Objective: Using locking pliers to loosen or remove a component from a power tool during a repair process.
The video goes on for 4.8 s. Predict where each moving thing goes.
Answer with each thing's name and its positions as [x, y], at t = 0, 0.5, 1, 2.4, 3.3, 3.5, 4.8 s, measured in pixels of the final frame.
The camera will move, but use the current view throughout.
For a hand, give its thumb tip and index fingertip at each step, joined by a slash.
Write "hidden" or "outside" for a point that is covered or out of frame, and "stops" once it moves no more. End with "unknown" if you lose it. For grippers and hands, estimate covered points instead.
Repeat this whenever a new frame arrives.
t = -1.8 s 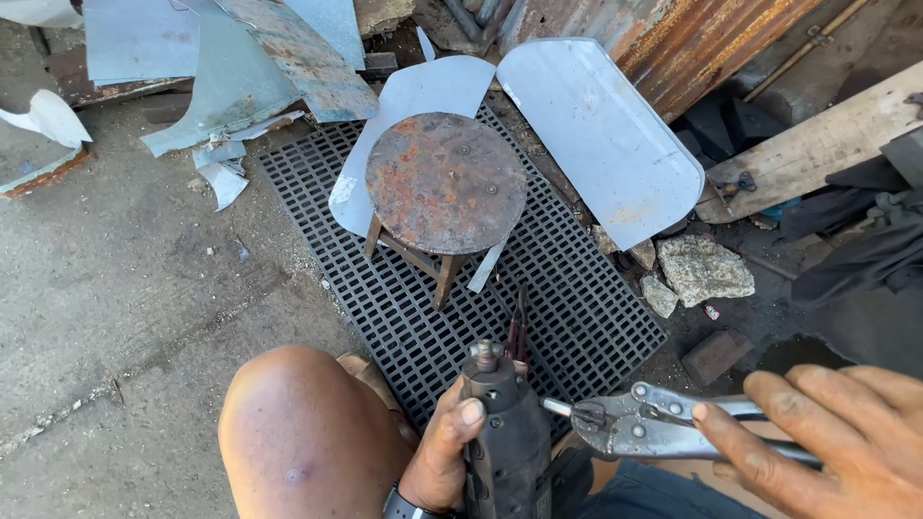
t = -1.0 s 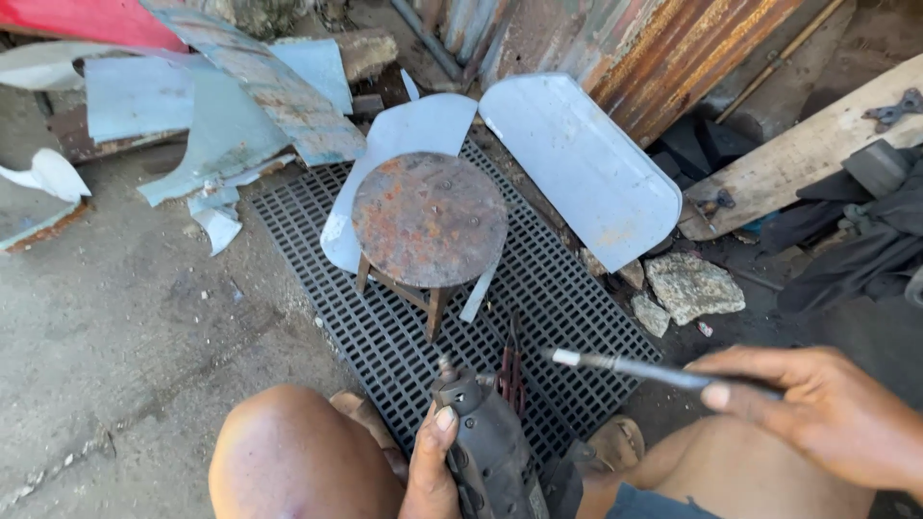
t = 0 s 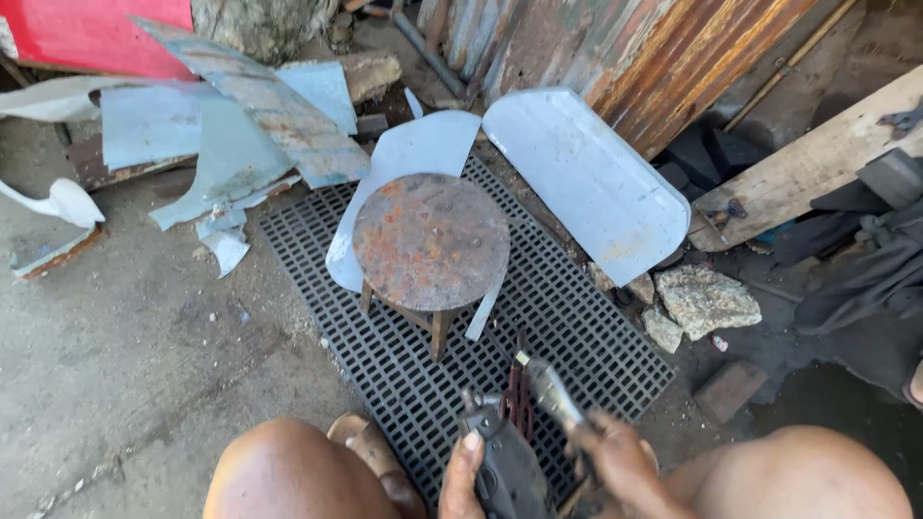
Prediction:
dark grey power tool: [508, 467] [504, 459] [522, 446] [425, 241] [417, 238] [410, 238] [432, 222]
silver locking pliers: [562, 407] [520, 448] hidden [532, 293] [528, 309] [529, 310] [513, 293]
left hand: [511, 467]/[473, 439] [499, 457]/[465, 444] [530, 436]/[484, 424] [403, 220]/[407, 175] [361, 220]/[366, 185] [354, 207]/[362, 193] [354, 165]/[420, 195]
right hand: [570, 426]/[573, 418] [527, 463]/[519, 467] [543, 451]/[528, 461] [551, 341]/[542, 316] [539, 346]/[531, 329] [544, 346]/[539, 326] [542, 329]/[540, 287]

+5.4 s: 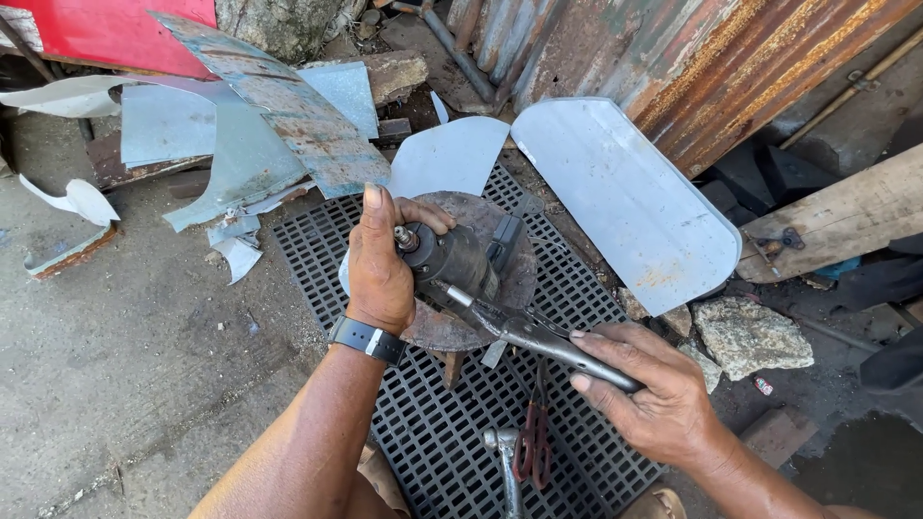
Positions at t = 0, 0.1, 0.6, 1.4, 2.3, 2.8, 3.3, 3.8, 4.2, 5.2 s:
dark grey power tool: [453, 258] [453, 257] [466, 259] [475, 265] [475, 268] [468, 273] [468, 269] [468, 262] [471, 268] [469, 270]
silver locking pliers: [545, 339] [545, 338] [565, 330] [565, 365] [595, 373] [564, 369] [568, 348] [565, 367] [580, 360] [571, 342]
left hand: [371, 195]/[443, 229] [373, 193]/[443, 230] [405, 201]/[455, 238] [430, 222]/[472, 250] [437, 231]/[484, 253] [426, 216]/[465, 249] [425, 211]/[466, 248] [428, 207]/[468, 240] [438, 212]/[476, 249] [434, 214]/[473, 249]
right hand: [579, 387]/[583, 338] [577, 381]/[586, 338] [614, 376]/[609, 338] [598, 436]/[595, 353] [621, 361]/[617, 399] [601, 435]/[575, 351] [601, 396]/[586, 347] [603, 382]/[570, 403] [610, 409]/[607, 352] [604, 378]/[597, 345]

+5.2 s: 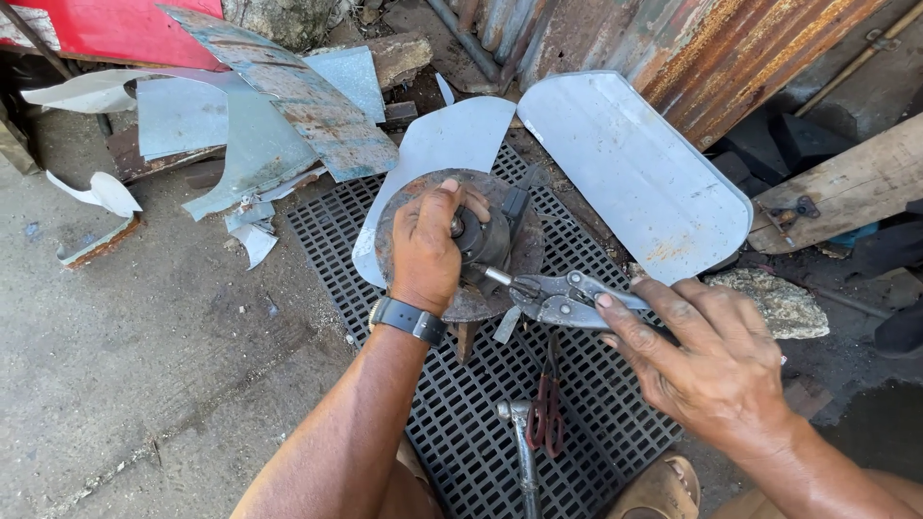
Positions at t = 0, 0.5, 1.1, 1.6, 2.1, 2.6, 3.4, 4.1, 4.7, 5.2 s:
silver locking pliers: [584, 306] [571, 330] [574, 322] [573, 318] [571, 317] [583, 304] [592, 334] [585, 322] [587, 318] [587, 314]
right hand: [617, 340]/[610, 306] [615, 358]/[571, 346] [610, 368]/[608, 323] [614, 360]/[612, 320] [614, 363]/[614, 324] [628, 340]/[617, 316] [625, 378]/[615, 324] [633, 369]/[632, 325] [637, 364]/[639, 322] [638, 363]/[639, 321]

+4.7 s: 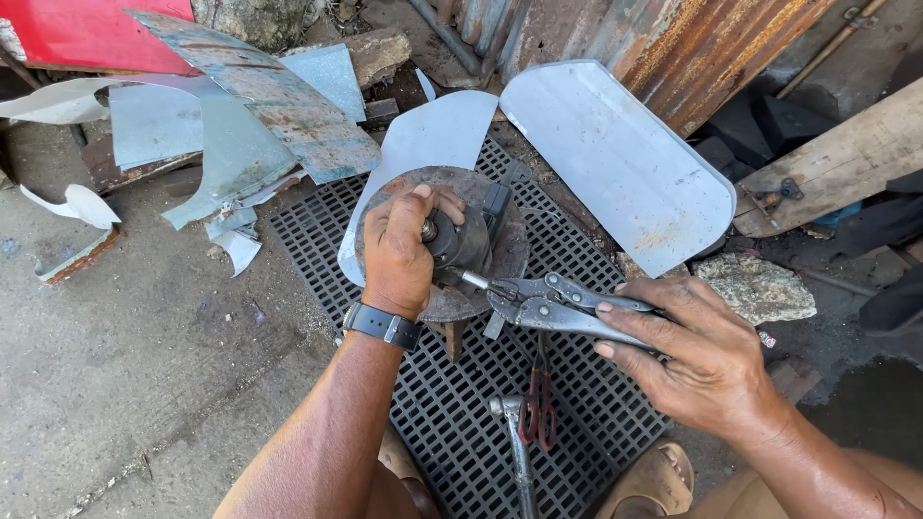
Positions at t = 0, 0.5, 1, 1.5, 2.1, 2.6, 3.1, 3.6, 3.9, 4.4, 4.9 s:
silver locking pliers: [565, 311] [565, 308] [564, 308] [564, 314] [558, 335] [567, 319] [564, 316] [556, 341] [581, 339] [627, 359] [595, 321]
right hand: [617, 354]/[615, 312] [618, 353]/[615, 311] [619, 346]/[611, 323] [605, 351]/[602, 309] [606, 355]/[572, 323] [605, 360]/[599, 315] [604, 339]/[597, 318] [598, 357]/[577, 378] [623, 376]/[591, 368] [665, 379]/[604, 372] [637, 357]/[596, 330]

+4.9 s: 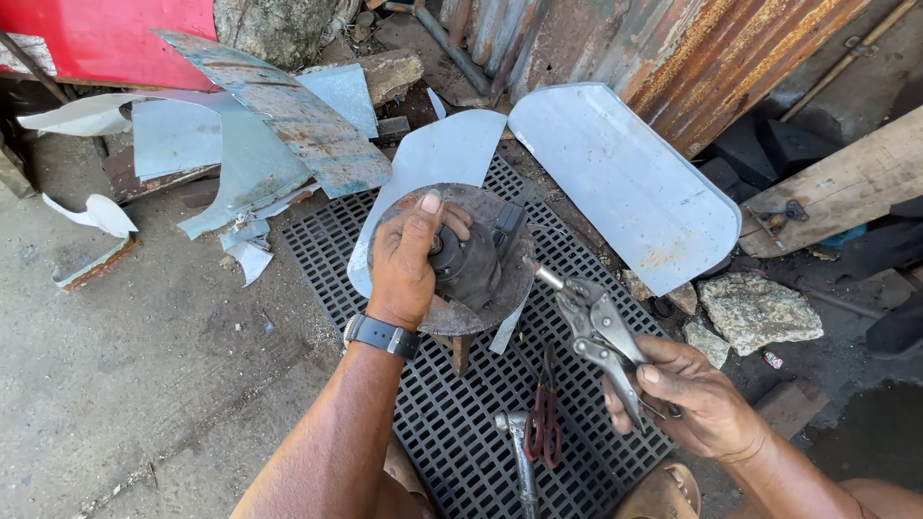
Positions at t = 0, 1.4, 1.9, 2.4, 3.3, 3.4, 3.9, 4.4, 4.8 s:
silver locking pliers: [604, 339] [562, 331] [564, 333] [565, 369] [572, 337] [570, 337] [568, 336] [573, 350] [570, 351]
left hand: [432, 202]/[466, 238] [434, 202]/[467, 239] [445, 211]/[481, 243] [455, 218]/[484, 251] [451, 210]/[481, 247] [452, 212]/[481, 248] [452, 214]/[484, 246] [453, 217]/[487, 244] [446, 209]/[479, 242]
right hand: [646, 375]/[605, 348] [596, 369]/[593, 324] [606, 369]/[603, 335] [603, 371]/[579, 397] [610, 378]/[608, 334] [610, 378]/[609, 333] [609, 376]/[604, 353] [612, 374]/[590, 350] [624, 375]/[585, 357]

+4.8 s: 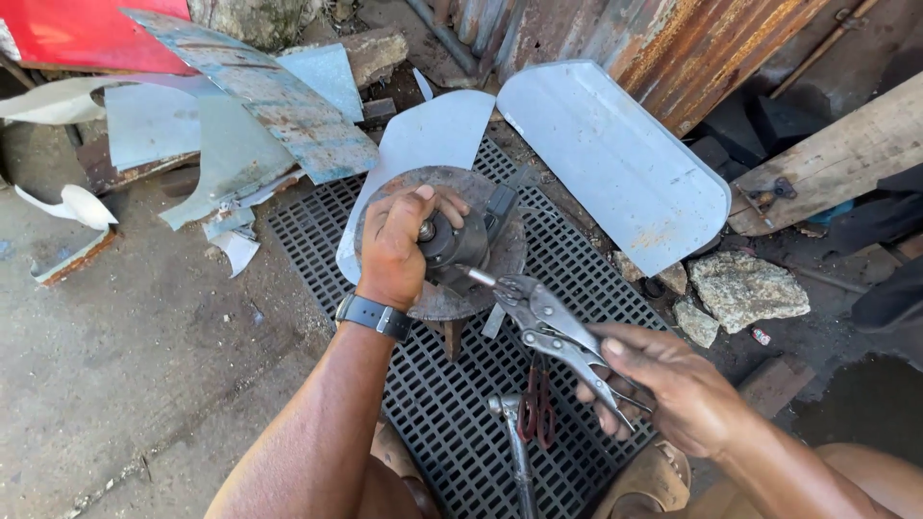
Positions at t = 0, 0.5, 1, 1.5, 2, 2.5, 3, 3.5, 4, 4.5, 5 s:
dark grey power tool: [457, 239] [454, 239] [457, 241] [458, 239] [462, 241] [464, 241] [402, 232] [400, 231] [426, 231] [434, 232] [452, 236]
silver locking pliers: [557, 332] [562, 318] [554, 316] [555, 311] [553, 317] [553, 340] [602, 296] [552, 309] [537, 303] [527, 307] [537, 331]
left hand: [426, 188]/[461, 223] [422, 185]/[456, 218] [429, 188]/[463, 222] [427, 189]/[463, 223] [431, 197]/[466, 225] [431, 190]/[468, 222] [307, 171]/[342, 190] [310, 168]/[345, 186] [375, 165]/[416, 197] [392, 166]/[430, 200] [416, 186]/[452, 213]
right hand: [610, 355]/[571, 338] [593, 359]/[587, 311] [595, 356]/[592, 314] [597, 352]/[596, 313] [592, 353]/[593, 319] [589, 342]/[578, 364] [635, 347]/[629, 300] [586, 364]/[577, 309] [573, 344]/[563, 299] [587, 322]/[559, 305] [573, 362]/[554, 338]

